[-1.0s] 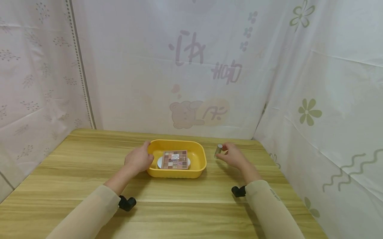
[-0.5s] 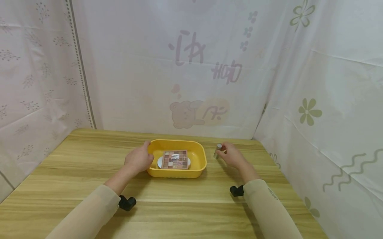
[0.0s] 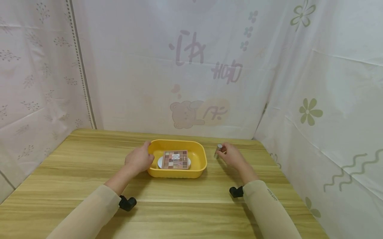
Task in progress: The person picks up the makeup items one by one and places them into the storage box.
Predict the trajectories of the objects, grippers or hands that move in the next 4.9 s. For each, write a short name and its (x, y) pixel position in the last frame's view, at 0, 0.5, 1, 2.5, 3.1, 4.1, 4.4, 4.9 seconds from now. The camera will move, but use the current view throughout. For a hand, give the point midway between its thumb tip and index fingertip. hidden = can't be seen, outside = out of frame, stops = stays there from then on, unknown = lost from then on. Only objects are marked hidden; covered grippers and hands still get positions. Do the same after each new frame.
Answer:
small cosmetic tube with silver cap: (218, 151) (218, 150) (217, 142) (199, 134) (189, 138) (182, 142) (179, 146) (180, 148)
right hand: (225, 151) (225, 149) (224, 142) (205, 134) (196, 139) (190, 144) (187, 147) (188, 148)

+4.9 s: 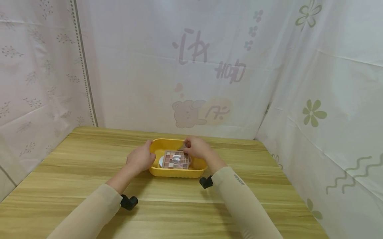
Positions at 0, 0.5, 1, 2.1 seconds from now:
right hand: (190, 148) (195, 147) (195, 145) (199, 144)

